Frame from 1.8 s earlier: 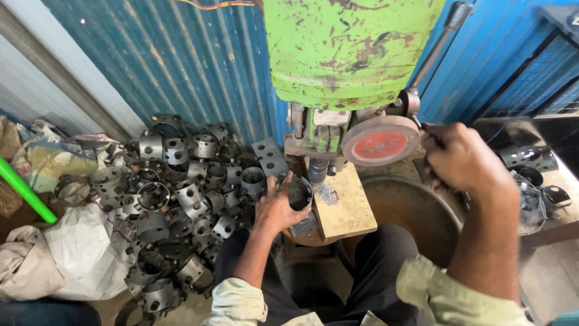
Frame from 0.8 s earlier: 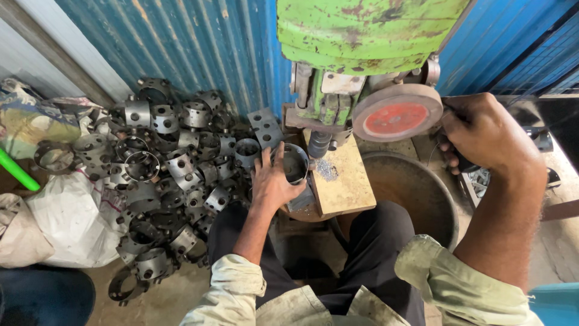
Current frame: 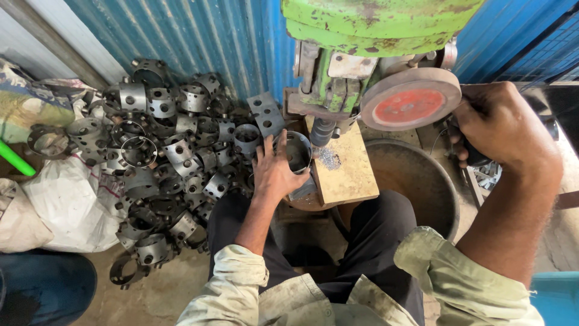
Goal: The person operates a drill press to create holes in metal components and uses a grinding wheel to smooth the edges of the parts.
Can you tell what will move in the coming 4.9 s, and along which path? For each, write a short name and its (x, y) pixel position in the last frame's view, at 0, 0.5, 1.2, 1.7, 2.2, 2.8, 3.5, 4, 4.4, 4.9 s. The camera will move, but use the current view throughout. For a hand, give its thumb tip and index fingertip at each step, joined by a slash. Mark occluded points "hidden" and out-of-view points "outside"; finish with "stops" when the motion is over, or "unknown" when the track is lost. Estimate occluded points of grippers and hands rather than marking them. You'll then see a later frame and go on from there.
drill press feed lever with black knobs: (447, 54) (448, 55) (442, 53) (437, 60) stops
left hand: (306, 172)/(281, 129) (307, 171)/(281, 130) (304, 175)/(281, 130) (304, 174)/(282, 130) (304, 173)/(282, 129) (304, 171)/(282, 128) (304, 173)/(282, 129) (303, 172)/(281, 128) (304, 173)/(281, 129) (317, 179)/(277, 138)
right hand: (452, 101)/(445, 116) (434, 114)/(431, 115) (434, 109)/(431, 99) (430, 119)/(429, 103) (430, 116)/(432, 98) (427, 116)/(439, 80) (423, 117)/(430, 93) (420, 116)/(429, 87) (418, 119)/(436, 79) (438, 117)/(442, 81)

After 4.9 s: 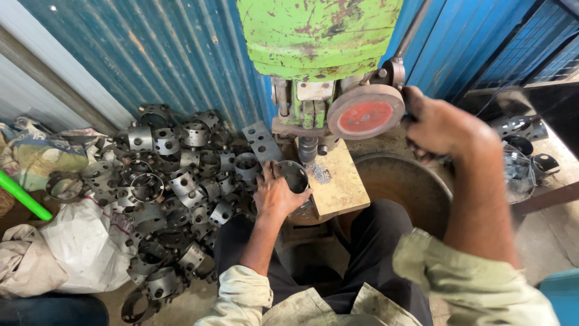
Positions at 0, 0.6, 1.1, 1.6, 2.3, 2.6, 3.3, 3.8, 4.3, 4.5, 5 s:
drill press feed lever with black knobs: (394, 74) (398, 69) (399, 71) (402, 71) (406, 75) (407, 73) (404, 72) (407, 71) (405, 73) stops
left hand: (311, 192)/(271, 159) (295, 192)/(275, 154) (301, 189)/(277, 153) (301, 188)/(277, 153) (302, 189)/(278, 154) (302, 188)/(278, 153) (302, 186)/(283, 152) (303, 189)/(285, 149) (299, 194)/(285, 150) stops
right hand: (402, 123)/(402, 92) (414, 103)/(410, 104) (414, 100)/(419, 108) (420, 110)/(413, 105) (396, 125)/(394, 122) (395, 120)/(396, 119) (394, 111)/(388, 97) (397, 114)/(387, 111) (396, 113)/(387, 108) (396, 112)/(388, 106) (392, 109)/(383, 104)

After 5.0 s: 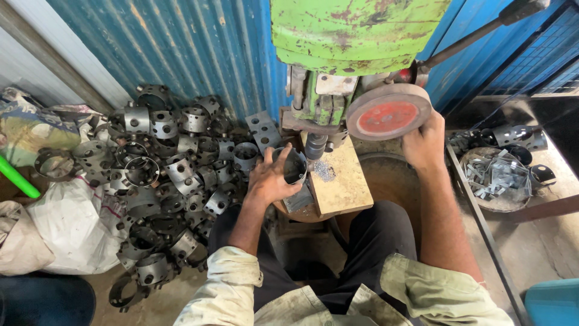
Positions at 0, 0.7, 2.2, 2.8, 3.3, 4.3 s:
drill press feed lever with black knobs: (419, 74) (419, 81) (418, 76) (421, 81) (419, 87) (422, 95)
left hand: (298, 188)/(288, 143) (298, 188)/(288, 142) (304, 179)/(268, 146) (300, 183)/(281, 141) stops
right hand: (405, 111)/(396, 104) (410, 114)/(407, 94) (430, 111)/(422, 95) (438, 116)/(426, 90) (434, 122)/(423, 97) (417, 133)/(416, 125)

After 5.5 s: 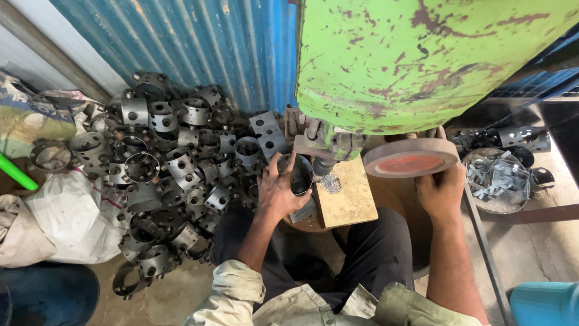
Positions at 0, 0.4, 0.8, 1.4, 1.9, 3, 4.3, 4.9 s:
perforated steel ring: (296, 175) (296, 175) (295, 176) (293, 174) (295, 174) (293, 176) (252, 180) (193, 178)
drill press feed lever with black knobs: (438, 129) (437, 127) (437, 124) (435, 116) (440, 123) (433, 117) (455, 117) (451, 120)
left hand: (308, 194)/(293, 151) (307, 194)/(293, 153) (307, 194)/(293, 152) (306, 192)/(292, 149) (305, 194)/(292, 150) (305, 194)/(291, 151) (272, 199)/(258, 153) (376, 208)/(382, 186)
right hand: (424, 162)/(423, 154) (425, 164)/(416, 144) (422, 162)/(414, 145) (430, 158)/(432, 129) (421, 160)/(417, 141) (424, 159)/(428, 138) (479, 141)/(486, 136) (480, 113)/(498, 110)

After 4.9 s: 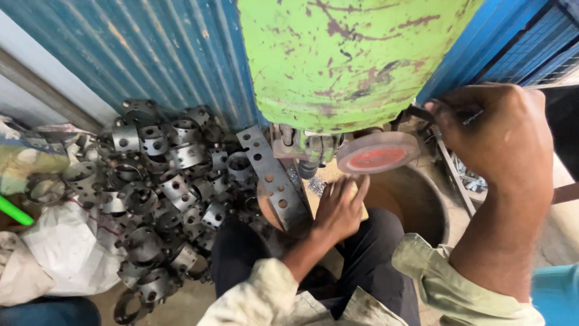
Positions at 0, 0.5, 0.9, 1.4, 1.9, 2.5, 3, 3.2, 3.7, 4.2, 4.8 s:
perforated steel ring: (173, 182) (108, 185) stops
perforated steel ring: hidden hidden (344, 246) (276, 199) (266, 186) (275, 183) stops
drill press feed lever with black knobs: (407, 112) (398, 104) (401, 111) (404, 121) (404, 118) (400, 120) (402, 117) (403, 117) (403, 119) (406, 116) (403, 121)
left hand: (355, 202)/(360, 181) (348, 149)/(347, 141) (340, 263)/(345, 234) (259, 201)/(254, 192) (269, 200)/(231, 177) (292, 203)/(266, 157) (288, 196)/(269, 155) stops
right hand: (430, 104)/(446, 100) (435, 78)/(445, 66) (438, 69)/(445, 55) (428, 52)/(435, 26) (434, 54)/(436, 25) (438, 58)/(436, 45) (415, 162)/(406, 116) (424, 165)/(409, 111) (420, 161)/(409, 114) (399, 163)/(397, 153) (399, 111)/(403, 89)

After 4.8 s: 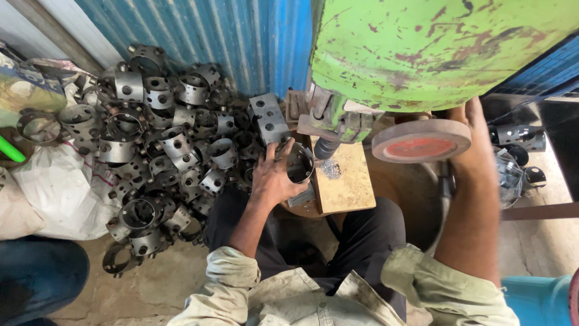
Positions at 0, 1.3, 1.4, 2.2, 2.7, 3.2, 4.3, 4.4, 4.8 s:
drill press feed lever with black knobs: (445, 114) (447, 117) (446, 116) (449, 103) (446, 96) (448, 91) (452, 99) stops
right hand: (443, 103)/(450, 79) (445, 102)/(443, 92) (449, 100)/(443, 93) (434, 104)/(437, 100) (437, 101)/(431, 95) stops

